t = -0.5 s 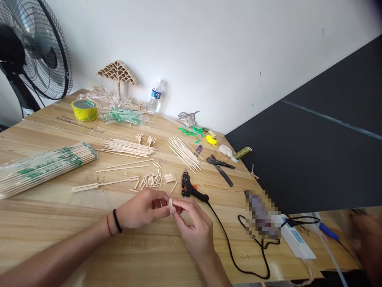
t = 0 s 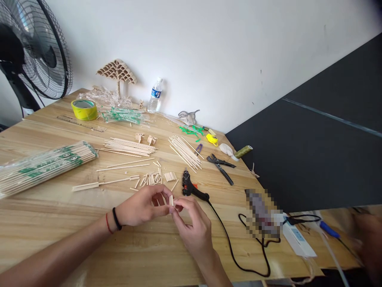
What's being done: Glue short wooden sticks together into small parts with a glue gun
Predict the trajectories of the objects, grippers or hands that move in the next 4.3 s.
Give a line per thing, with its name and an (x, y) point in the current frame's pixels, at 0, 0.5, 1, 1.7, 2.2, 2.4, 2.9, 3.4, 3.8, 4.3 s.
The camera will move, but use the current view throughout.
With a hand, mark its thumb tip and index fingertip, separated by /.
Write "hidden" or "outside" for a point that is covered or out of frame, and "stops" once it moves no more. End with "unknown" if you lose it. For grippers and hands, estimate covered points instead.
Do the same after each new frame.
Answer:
black hot glue gun: (191, 187) (191, 187) (191, 188) (207, 172) (198, 183) (196, 180) (189, 185) (187, 186) stops
small panel of glued short sticks: (171, 201) (168, 201) (165, 196) (161, 183) (165, 190) (165, 201) (162, 183) stops
left hand: (176, 209)/(173, 203) (170, 209)/(171, 200) (167, 202)/(168, 192) (164, 192)/(165, 181) (168, 197)/(169, 190) (168, 210)/(168, 201) (165, 187)/(165, 182) (165, 189)/(167, 182) stops
right hand: (176, 206)/(173, 207) (195, 196)/(195, 203) (196, 195)/(194, 182) (196, 174)/(198, 179) (188, 187)/(188, 196) (189, 187)/(189, 195) (181, 193)/(180, 199) (180, 195)/(183, 204) (179, 198)/(183, 204) (178, 198)/(180, 203)

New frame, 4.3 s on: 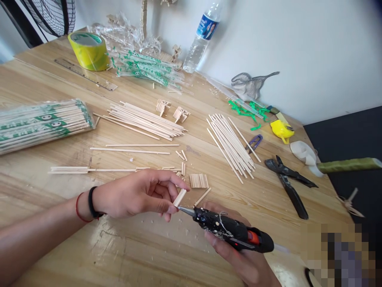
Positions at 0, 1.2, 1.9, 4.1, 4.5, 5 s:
black hot glue gun: (230, 230) (230, 230) (231, 230) (262, 214) (247, 187) (244, 191)
small panel of glued short sticks: (179, 198) (179, 197) (179, 198) (180, 201) (176, 213) (173, 227)
left hand: (182, 213)/(191, 194) (182, 212)/(190, 194) (178, 212)/(190, 194) (181, 219)/(190, 199) (176, 235)/(179, 212) (170, 252)/(176, 223)
right hand: (204, 229)/(204, 233) (201, 230)/(209, 243) (204, 226)/(205, 238) (231, 206)/(225, 211) (243, 191)/(249, 185) (188, 174)/(181, 164)

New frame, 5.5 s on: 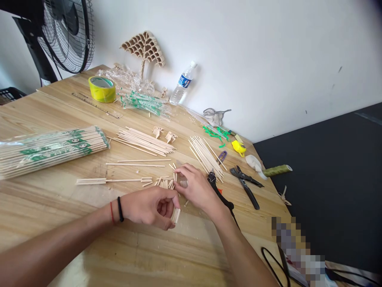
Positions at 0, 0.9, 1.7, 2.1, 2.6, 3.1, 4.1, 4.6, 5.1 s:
small panel of glued short sticks: (175, 215) (176, 200) (176, 204) (179, 200) (180, 198) (181, 199) (181, 202) stops
short wooden stick: (175, 177) (182, 202) (179, 204) (183, 200) (184, 199) (184, 200) (184, 203) stops
left hand: (176, 231)/(176, 214) (178, 212)/(177, 198) (176, 214)/(177, 202) (181, 212)/(181, 198) (181, 207)/(180, 197) (183, 208)/(179, 199) (183, 211)/(179, 202) stops
right hand: (176, 180)/(171, 173) (181, 211)/(182, 195) (179, 212)/(179, 197) (182, 208)/(182, 194) (184, 206)/(183, 193) (182, 207)/(183, 193) (183, 210)/(183, 197) stops

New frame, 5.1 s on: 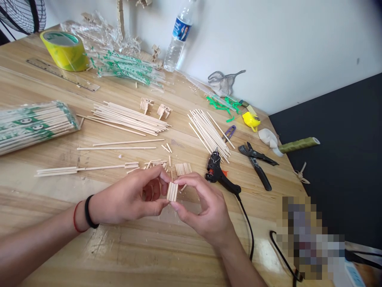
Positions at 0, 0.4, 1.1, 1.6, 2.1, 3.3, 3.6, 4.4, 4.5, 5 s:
left hand: (171, 203)/(169, 192) (170, 201)/(168, 190) (170, 201)/(176, 185) (171, 199)/(172, 184) (170, 200)/(171, 185) (171, 204)/(167, 189) (171, 205)/(167, 191) (169, 201)/(170, 183) (170, 200)/(172, 183) (169, 204)/(172, 189)

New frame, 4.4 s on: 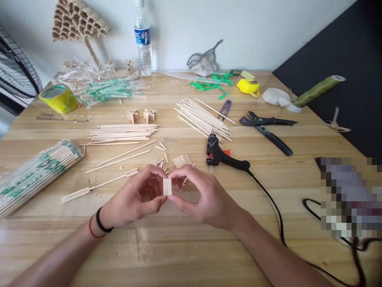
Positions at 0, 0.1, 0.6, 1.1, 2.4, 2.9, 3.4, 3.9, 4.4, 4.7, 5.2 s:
left hand: (168, 197)/(166, 181) (168, 197)/(167, 181) (168, 200)/(167, 186) (169, 199)/(169, 185) (172, 200)/(171, 186) (171, 202)/(172, 188) (170, 205)/(172, 188) (170, 204)/(171, 188) (170, 203)/(167, 190) (170, 201)/(168, 189) (170, 198)/(172, 177)
right hand: (171, 196)/(169, 182) (173, 196)/(170, 184) (172, 201)/(169, 186) (172, 202)/(171, 188) (172, 203)/(171, 187) (171, 203)/(171, 188) (171, 206)/(172, 189) (171, 205)/(173, 190) (170, 204)/(172, 190) (171, 204)/(172, 188) (172, 199)/(174, 182)

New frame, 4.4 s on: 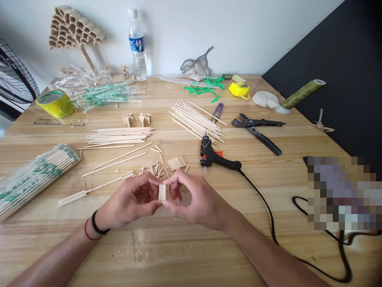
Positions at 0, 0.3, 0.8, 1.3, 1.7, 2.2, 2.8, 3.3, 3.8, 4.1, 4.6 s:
left hand: (164, 203)/(161, 191) (163, 201)/(162, 189) (163, 198)/(166, 178) (162, 195)/(164, 181) (164, 199)/(166, 188) (163, 197)/(166, 187) (163, 196)/(166, 185) (164, 197)/(165, 186) stops
right hand: (164, 205)/(166, 191) (164, 204)/(165, 189) (166, 199)/(167, 183) (164, 195)/(162, 179) (163, 197)/(160, 183) stops

